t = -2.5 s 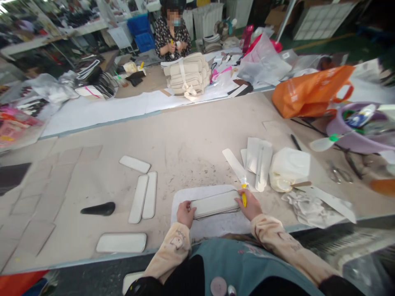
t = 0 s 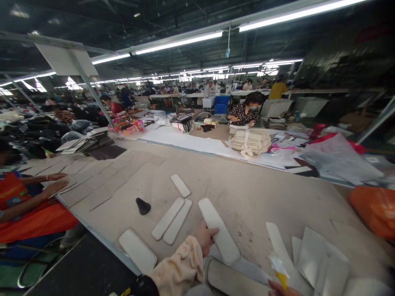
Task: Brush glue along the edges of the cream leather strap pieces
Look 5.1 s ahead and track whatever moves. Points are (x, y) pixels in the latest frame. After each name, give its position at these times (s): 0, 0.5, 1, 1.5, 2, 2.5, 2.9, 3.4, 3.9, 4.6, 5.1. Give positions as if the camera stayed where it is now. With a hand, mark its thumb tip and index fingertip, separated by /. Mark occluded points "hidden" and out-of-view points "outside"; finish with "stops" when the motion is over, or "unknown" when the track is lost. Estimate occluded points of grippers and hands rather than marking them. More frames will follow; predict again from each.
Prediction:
yellow-handled glue brush: hidden hidden (279, 272) outside (235, 283) outside outside outside outside outside outside
cream leather strap piece: (218, 230) (193, 201) (178, 185) stops

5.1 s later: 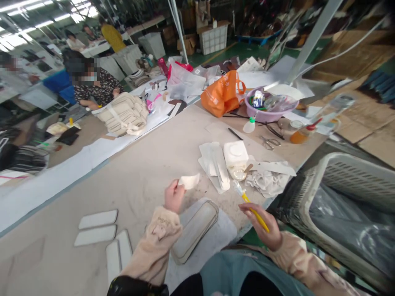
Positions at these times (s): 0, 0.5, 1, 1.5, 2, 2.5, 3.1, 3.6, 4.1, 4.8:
yellow-handled glue brush: (253, 210) (217, 217) (214, 217) (212, 208) (212, 206) (212, 206) (212, 207) (192, 238) (213, 205) (210, 220)
cream leather strap piece: (195, 230) (195, 230) (195, 230) (195, 230) (195, 230) (195, 230) (195, 230) (195, 230) (197, 228) (195, 241)
thin white lining strip: (189, 181) (191, 245) (191, 241) (194, 229) (195, 229) (194, 229) (194, 229) (196, 231) (197, 228) (195, 242)
left hand: (184, 186)/(186, 184) (169, 275)/(170, 264) (172, 269)/(174, 268) (177, 255)/(177, 258) (178, 254)/(178, 259) (178, 253)/(176, 256) (178, 253)/(176, 257) (179, 251)/(176, 257) (178, 254)/(174, 255) (194, 265)/(204, 262)
right hand: (247, 214)/(244, 208) (211, 226)/(215, 219) (207, 225)/(211, 220) (209, 213)/(210, 211) (209, 213)/(211, 210) (210, 212)/(210, 210) (210, 211)/(210, 209) (195, 251)/(192, 245) (210, 213)/(209, 209) (206, 233)/(209, 220)

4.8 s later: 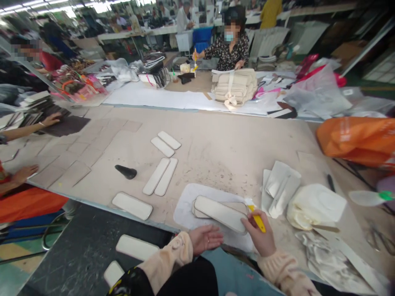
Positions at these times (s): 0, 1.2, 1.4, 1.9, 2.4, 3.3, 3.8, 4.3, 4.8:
yellow-handled glue brush: (256, 216) (281, 257) (276, 251) (249, 215) (231, 192) (259, 221) (236, 216) (215, 207) (253, 215)
cream leather strap piece: (221, 214) (231, 228) (229, 225) (217, 208) (188, 175) (188, 159) stops
thin white lining strip: (221, 214) (229, 221) (228, 219) (217, 207) (188, 176) (188, 159) stops
left hand: (215, 225)/(220, 231) (211, 189)/(218, 190) (207, 186)/(216, 190) (195, 177)/(200, 180) (188, 166)/(189, 164) (207, 224)/(210, 199) (203, 217)/(203, 193) (201, 215)/(202, 198) (199, 215)/(201, 198)
right hand: (244, 219)/(252, 215) (263, 258)/(271, 254) (260, 255)/(269, 250) unknown

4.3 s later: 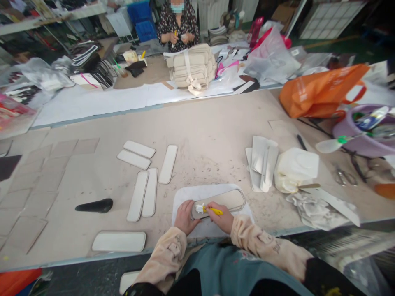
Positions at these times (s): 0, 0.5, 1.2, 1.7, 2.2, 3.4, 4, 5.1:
yellow-handled glue brush: (211, 210) (249, 204) (247, 205) (253, 201) (306, 225) (354, 281) outside outside
thin white lining strip: hidden hidden hidden (272, 166) (272, 166) (264, 177) (347, 176) (350, 189)
right hand: (208, 209)/(206, 211) (245, 202)/(242, 202) (243, 203)/(239, 206) (251, 199)/(247, 202) (301, 223)/(292, 216) (340, 277)/(338, 266) outside outside

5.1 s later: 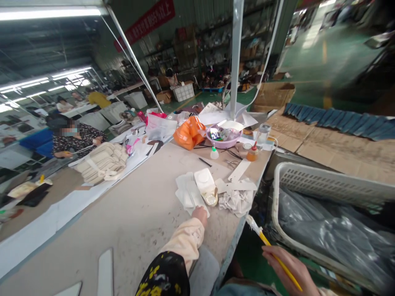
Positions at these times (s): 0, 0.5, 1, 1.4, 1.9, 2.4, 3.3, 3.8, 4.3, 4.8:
yellow-handled glue brush: (275, 256) (245, 253) (219, 251) (201, 250) (183, 249) (184, 243) (186, 240) (176, 271) (186, 259) (189, 258)
thin white lining strip: (197, 197) (191, 199) (179, 227) outside (168, 289) (173, 283) (173, 280) (171, 286) stops
left hand: (207, 217)/(207, 217) (212, 210)/(211, 215) (170, 238)/(174, 236) outside outside outside outside outside outside outside

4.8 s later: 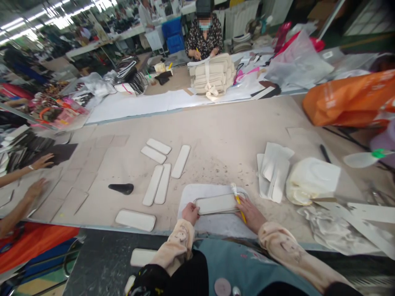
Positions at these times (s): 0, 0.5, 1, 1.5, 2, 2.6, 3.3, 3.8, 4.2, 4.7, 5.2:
yellow-handled glue brush: (239, 205) (239, 204) (239, 204) (247, 194) (259, 181) (274, 160) (262, 203) (261, 207) (262, 215) (229, 212) (211, 208)
cream leather strap piece: (218, 204) (218, 204) (218, 204) (224, 202) (222, 209) (226, 208) (186, 158) (183, 153) stops
cream leather strap piece: hidden hidden hidden hidden (243, 210) (243, 210) (243, 210) (219, 199) (225, 205) (218, 200) (218, 200)
thin white lining strip: (218, 204) (217, 204) (221, 203) (224, 203) (223, 210) (226, 209) (186, 158) (183, 153) stops
left hand: (197, 207)/(196, 209) (197, 207)/(195, 207) (209, 211)/(208, 198) (207, 207)/(207, 197) (215, 219)/(214, 215) (219, 218)/(226, 221) (183, 157)/(184, 159) (212, 221)/(210, 195) (212, 216)/(214, 194) (203, 217)/(201, 196) (203, 216)/(199, 198)
right hand: (237, 213)/(234, 208) (237, 213)/(234, 209) (238, 212)/(234, 207) (244, 200)/(242, 196) (245, 189)/(251, 182) (256, 166)/(266, 162) (254, 203)/(253, 199) (254, 206)/(253, 201) (258, 215)/(254, 209) (227, 212)/(222, 210) (207, 207)/(205, 207)

